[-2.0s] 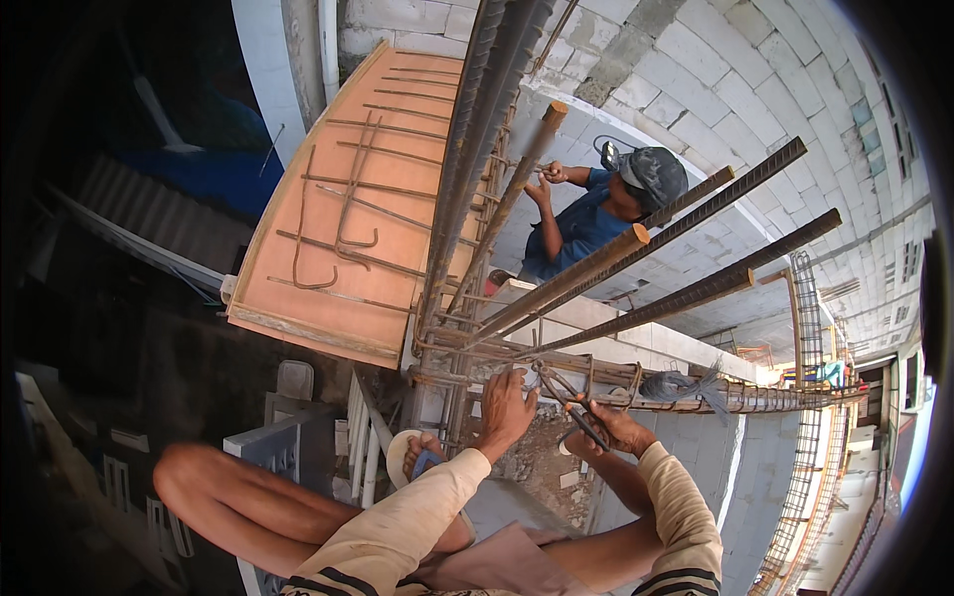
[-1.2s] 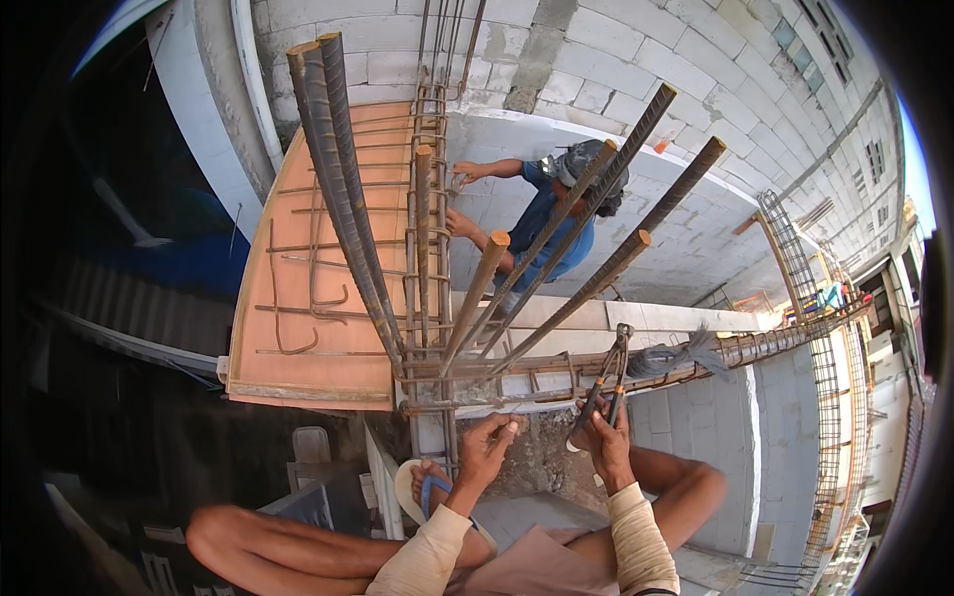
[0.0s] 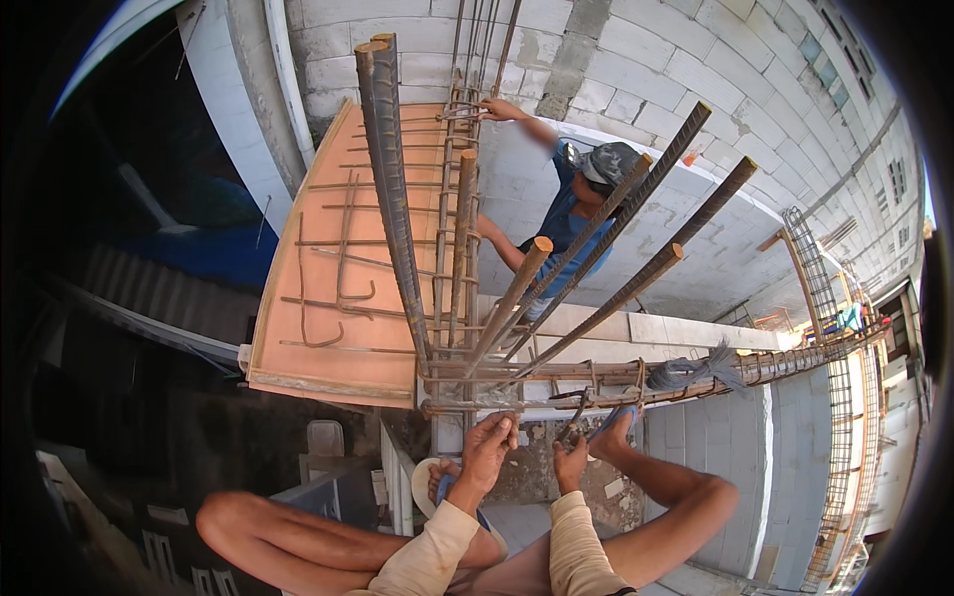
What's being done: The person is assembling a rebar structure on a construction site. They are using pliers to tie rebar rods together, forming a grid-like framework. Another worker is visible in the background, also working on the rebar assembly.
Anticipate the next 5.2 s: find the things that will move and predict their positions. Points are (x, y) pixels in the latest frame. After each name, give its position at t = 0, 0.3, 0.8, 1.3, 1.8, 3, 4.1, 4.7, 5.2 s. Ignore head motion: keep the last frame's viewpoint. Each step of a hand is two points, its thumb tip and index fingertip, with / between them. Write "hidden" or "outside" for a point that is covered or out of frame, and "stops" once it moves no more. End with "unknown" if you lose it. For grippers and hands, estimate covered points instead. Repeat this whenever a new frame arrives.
thin piece of tie wire: (525, 416) (541, 416) (523, 430) (505, 434) (499, 439) (549, 444) (518, 457) (548, 456) (754, 285)
left hand: (506, 421)/(515, 418) (510, 424)/(518, 421) (519, 431)/(525, 423) (502, 423)/(506, 423) (485, 415)/(495, 417) (533, 441)/(530, 438) (513, 436)/(509, 435) (444, 395)/(435, 397) (351, 285)/(354, 260)
right hand: (568, 436)/(575, 438) (572, 425)/(570, 419) (515, 447)/(518, 443) (507, 452)/(512, 445) (505, 453)/(500, 447) (547, 458)/(545, 460) (518, 479)/(513, 482) (546, 462)/(542, 463) (758, 309)/(750, 297)

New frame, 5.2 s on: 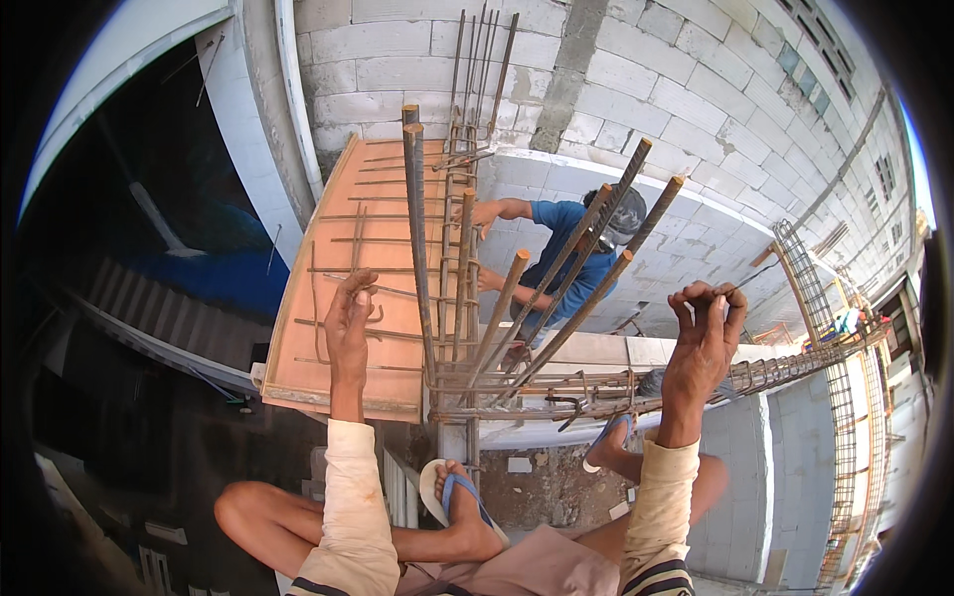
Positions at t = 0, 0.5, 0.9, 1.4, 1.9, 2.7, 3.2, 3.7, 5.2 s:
thin piece of tie wire: (711, 283) (681, 163) (683, 133) (676, 129) (673, 131) (688, 134) (708, 156) (711, 167) hidden
left hand: (371, 299)/(372, 280) (468, 175)/(476, 206) (475, 162)/(481, 215) (467, 142)/(458, 206) (450, 132)/(440, 183) (440, 158)/(435, 218) (421, 180)/(426, 234) (432, 181)/(430, 235) (522, 371)/(509, 362)
right hand: (716, 303)/(708, 294) (670, 179)/(660, 178) (679, 151)/(669, 159) (673, 148)/(664, 158) (671, 150)/(660, 150) (679, 155)/(667, 164) (698, 179)/(682, 181) (708, 184)/(691, 185) (564, 356)/(560, 354)

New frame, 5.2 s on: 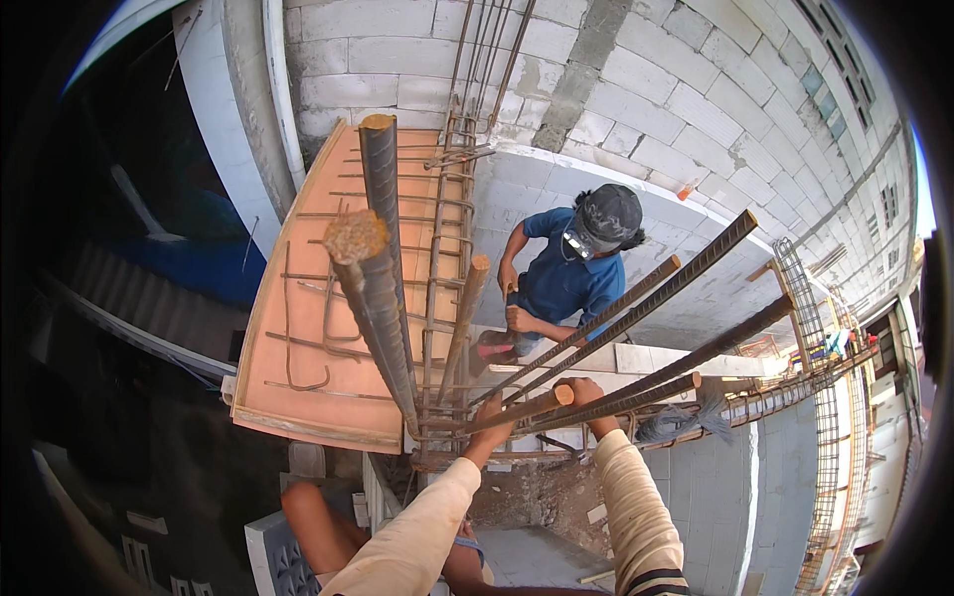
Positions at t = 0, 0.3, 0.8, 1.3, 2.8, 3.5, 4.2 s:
left hand: (515, 408)/(501, 395) (513, 407)/(502, 398) (501, 402)/(502, 403) (517, 405)/(516, 407) stops
right hand: (561, 393)/(557, 390) (547, 396)/(539, 390) (529, 395)/(525, 386) (534, 405)/(531, 390) (533, 398)/(528, 396) (542, 413)/(537, 394) (574, 483)/(583, 478)

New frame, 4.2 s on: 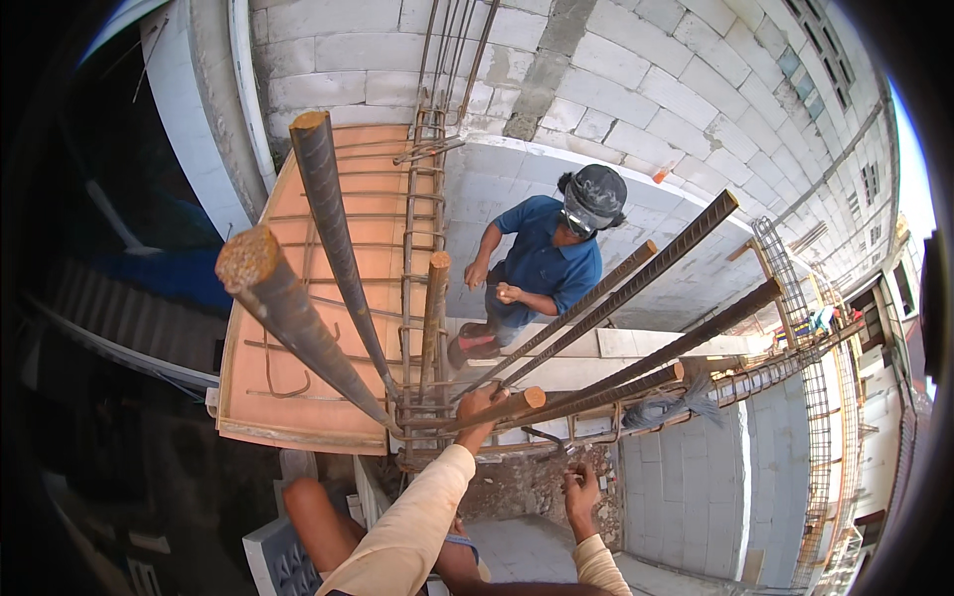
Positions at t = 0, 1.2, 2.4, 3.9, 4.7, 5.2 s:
dark-handled steel tying pliers: (550, 441) (638, 425) (583, 391) (563, 381) (560, 387) (559, 372)
right hand: (567, 467)/(576, 461) (629, 409)/(635, 397) (596, 408)/(591, 398) (584, 397)/(563, 388) (579, 405)/(564, 385) (575, 401)/(566, 385)

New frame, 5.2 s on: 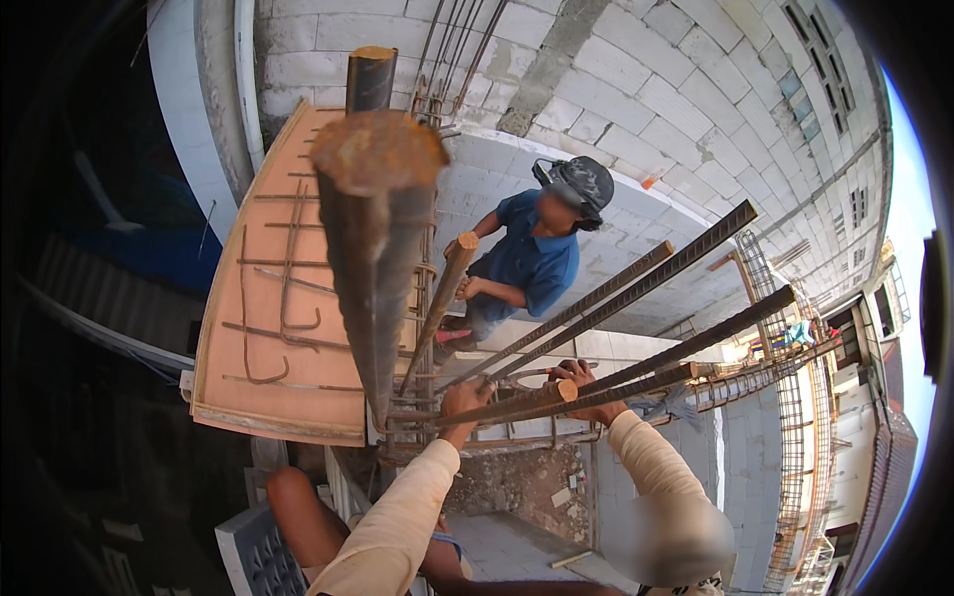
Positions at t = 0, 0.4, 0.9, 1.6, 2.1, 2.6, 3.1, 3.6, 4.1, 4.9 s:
right hand: (556, 405)/(548, 389) (556, 385)/(555, 362) (563, 396)/(566, 383) (562, 376)/(571, 372) (575, 407)/(564, 381) (559, 387)/(556, 378) (559, 385)/(556, 361) (562, 385)/(570, 370) (562, 393)/(566, 361) (567, 395)/(573, 392)

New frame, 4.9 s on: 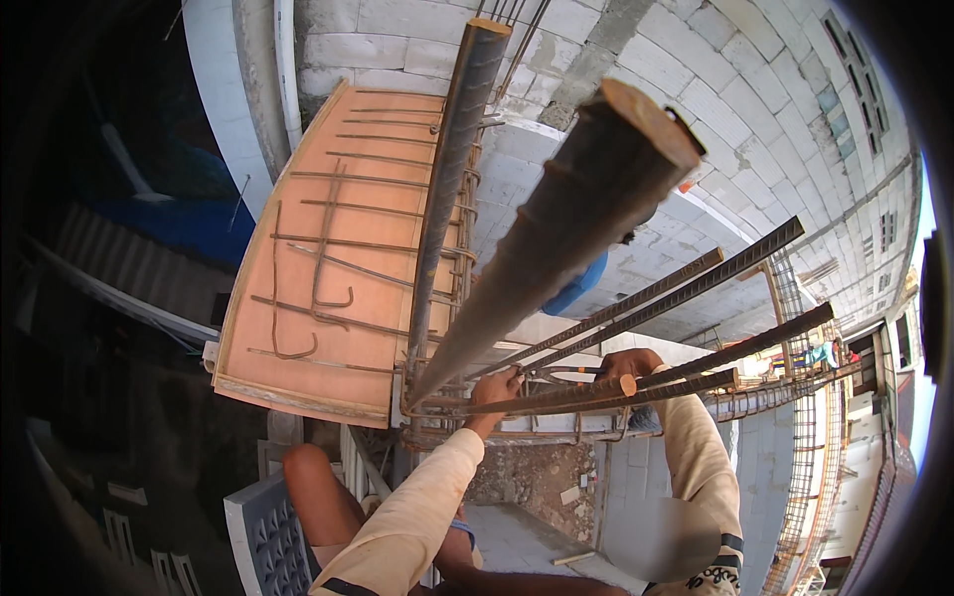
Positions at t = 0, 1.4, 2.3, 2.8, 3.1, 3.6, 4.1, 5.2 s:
dark-handled steel tying pliers: (572, 372) (592, 509) (537, 454) (530, 435) stops
left hand: (520, 378)/(518, 367) (486, 451)/(495, 425) (359, 475)/(359, 462) (352, 475)/(351, 463) (353, 475)/(352, 464) (355, 476)/(355, 465) (585, 470)/(594, 449) (617, 453)/(643, 424)
right hand: (594, 392)/(600, 389) (593, 531)/(596, 511) (513, 468)/(520, 463) (640, 421)/(648, 417) (648, 411)/(652, 410) (645, 391)/(657, 374) (657, 393)/(662, 398) (609, 440)/(617, 440)

